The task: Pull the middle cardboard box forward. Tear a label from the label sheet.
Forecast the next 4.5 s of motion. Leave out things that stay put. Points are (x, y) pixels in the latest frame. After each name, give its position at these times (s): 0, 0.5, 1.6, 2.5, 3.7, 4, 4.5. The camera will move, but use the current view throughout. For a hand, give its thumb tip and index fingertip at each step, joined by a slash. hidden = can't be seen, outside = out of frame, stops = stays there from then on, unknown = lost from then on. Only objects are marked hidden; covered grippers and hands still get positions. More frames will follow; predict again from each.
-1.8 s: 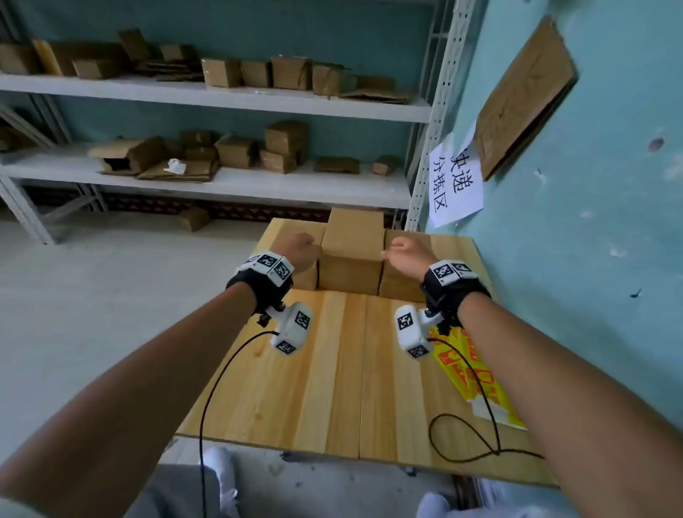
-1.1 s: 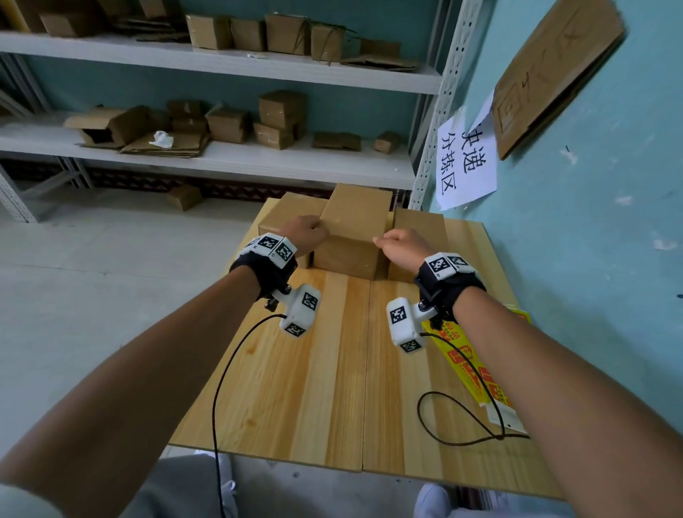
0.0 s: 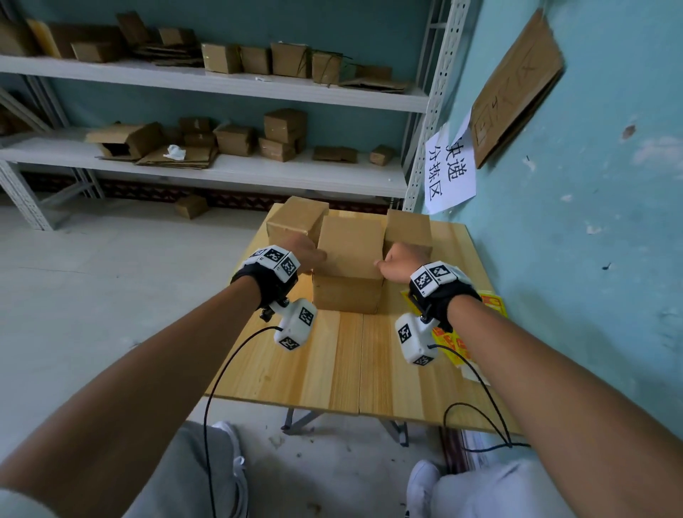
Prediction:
large cardboard box: (349, 263) (348, 305) (357, 321) (352, 319) stops
yellow label sheet: (470, 331) (470, 331) (470, 331) (480, 337) (445, 271) (411, 295) (396, 310)
left hand: (322, 254)/(317, 267) (328, 286)/(314, 267) (331, 272)/(329, 259) (340, 253)/(333, 237) (385, 238)/(387, 226) (383, 230)/(387, 221) (387, 264)/(380, 272)
right hand: (377, 264)/(393, 270) (376, 281)/(399, 288) (390, 275)/(401, 270) (478, 315)/(493, 308) (467, 234)/(461, 222) (441, 240)/(435, 224) (400, 268)/(404, 257)

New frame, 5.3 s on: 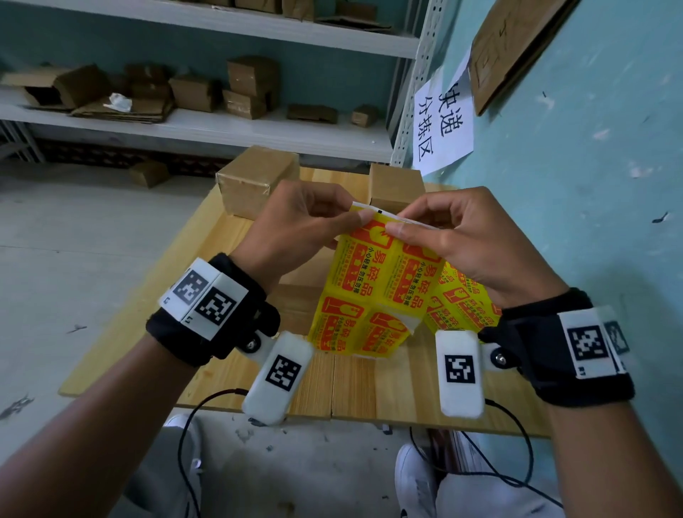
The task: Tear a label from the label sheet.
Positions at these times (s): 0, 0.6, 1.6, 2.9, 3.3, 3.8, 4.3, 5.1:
yellow label sheet: (376, 283) (383, 298) (393, 289) (357, 156) (354, 157) (347, 167) stops
left hand: (368, 212)/(363, 226) (363, 206)/(364, 225) (365, 212)/(373, 220) (361, 191)/(359, 193) (366, 203)/(365, 190) (365, 206)/(365, 191) stops
right hand: (389, 224)/(390, 230) (381, 217)/(385, 224) (400, 206)/(400, 208) (372, 194)/(377, 190) (379, 195)/(383, 191) (378, 198)/(381, 200) stops

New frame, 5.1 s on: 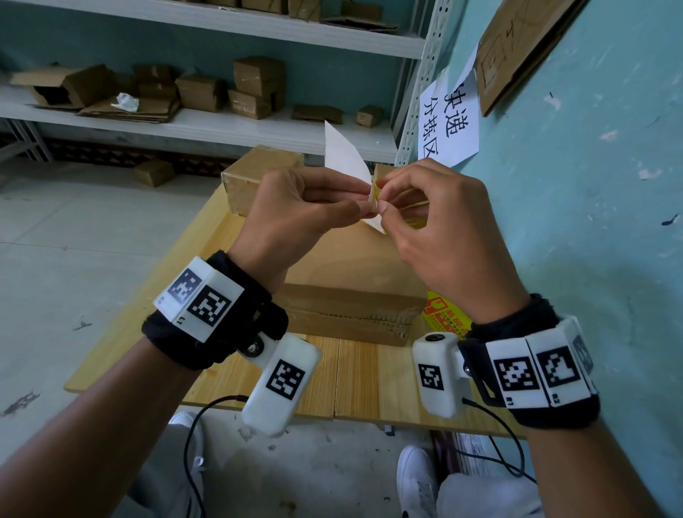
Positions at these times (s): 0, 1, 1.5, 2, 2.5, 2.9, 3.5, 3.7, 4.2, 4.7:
yellow label sheet: (351, 162) (357, 158) (359, 156) (360, 156) (372, 167) (373, 160) (381, 162) (379, 163) (368, 169) (365, 165)
left hand: (368, 208)/(368, 190) (371, 208)/(372, 189) (373, 208)/(373, 188) (378, 209)/(375, 174) (373, 207)/(382, 179) (364, 179)/(374, 188) (345, 165)/(375, 171) (341, 162)/(370, 168) (343, 157)/(363, 171) (349, 158)/(365, 164)
right hand: (383, 201)/(382, 200) (381, 203)/(381, 199) (378, 201)/(380, 197) (380, 201)/(383, 201) (382, 203)/(386, 203) (373, 206)/(381, 204) (376, 207)/(382, 209) (379, 208)/(386, 209) (368, 214)/(376, 215) (374, 212)/(382, 213)

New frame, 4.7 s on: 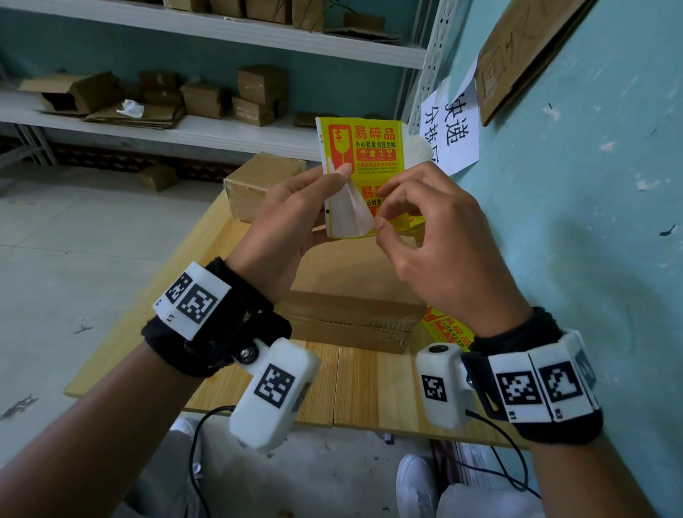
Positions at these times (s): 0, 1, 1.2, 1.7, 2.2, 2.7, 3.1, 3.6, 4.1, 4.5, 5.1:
yellow label sheet: (366, 174) (368, 178) (368, 177) (367, 177) (364, 176) (363, 172) (356, 174) (352, 171) (347, 170) (341, 169) (332, 166)
yellow fragile label: (367, 210) (364, 214) (365, 214) (362, 213) (363, 213) (368, 210) (372, 208) (380, 204) (387, 202) (392, 198) (395, 195)
left hand: (351, 167)/(366, 173) (360, 177)/(377, 179) (363, 180)/(377, 180) (360, 174)/(375, 179) (353, 171)/(370, 177) (348, 172)/(363, 168) (342, 174)/(358, 172) (339, 183)/(353, 172) (334, 185)/(347, 170) (327, 182)/(339, 169) (318, 176)/(330, 163)
right hand: (375, 220)/(382, 221) (360, 216)/(365, 216) (349, 212)/(364, 216) (363, 214)/(371, 215) (374, 209)/(379, 212) (385, 206)/(390, 209) (395, 201)/(397, 206) (412, 197)/(413, 202) (422, 196)/(421, 201) (429, 194)/(429, 199) (437, 191)/(437, 196)

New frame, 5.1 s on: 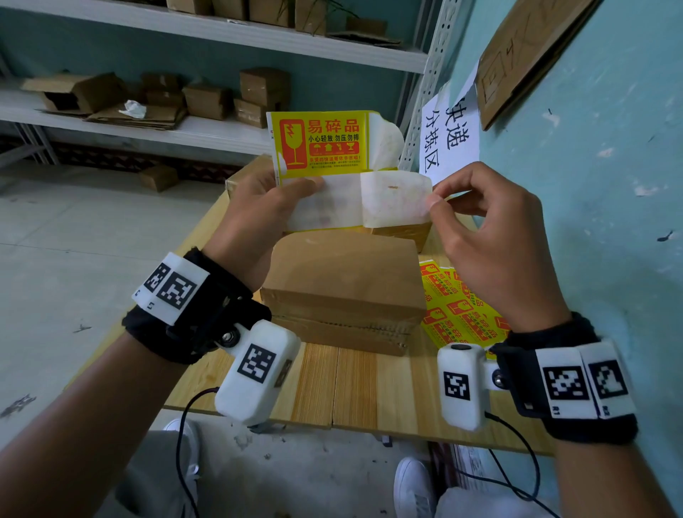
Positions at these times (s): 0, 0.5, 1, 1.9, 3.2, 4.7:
yellow label sheet: (334, 169) (324, 165) (314, 162) (288, 156) (222, 262) (197, 272)
yellow fragile label: (396, 199) (397, 195) (394, 193) (416, 180) (370, 195) (361, 203)
left hand: (320, 179)/(331, 167) (311, 178)/(321, 164) (304, 175)/(315, 164) (276, 173)/(288, 156) (217, 273)/(201, 252) (369, 240)/(338, 232)
right hand: (437, 195)/(438, 200) (439, 193)/(441, 198) (440, 192)/(441, 197) (438, 191)/(442, 193) (389, 201)/(391, 204) (375, 213)/(375, 218)

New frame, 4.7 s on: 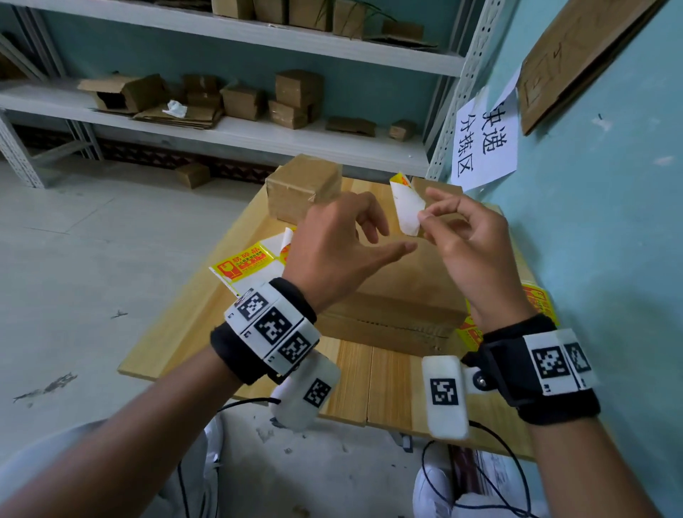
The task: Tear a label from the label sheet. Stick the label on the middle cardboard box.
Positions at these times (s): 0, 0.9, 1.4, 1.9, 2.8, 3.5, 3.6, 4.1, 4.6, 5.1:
yellow fragile label: (408, 204) (397, 204) (403, 214) (404, 241) (393, 245) (395, 238) (396, 238) (389, 252) stops
left hand: (418, 240)/(385, 231) (404, 234)/(382, 234) (378, 220)/(373, 222) (384, 226)/(366, 244) (370, 226)/(358, 241) (369, 225)/(353, 240) (370, 225)/(356, 241) (368, 224)/(358, 240) (371, 223)/(363, 241) (375, 219)/(369, 243)
right hand: (421, 214)/(421, 219) (403, 221)/(404, 223) (427, 207)/(424, 209) (416, 226)/(427, 241) (414, 226)/(428, 225) (422, 222)/(430, 221) (423, 222)/(432, 221) (411, 238)/(419, 236) (407, 234)/(412, 234) (405, 238)/(407, 238)

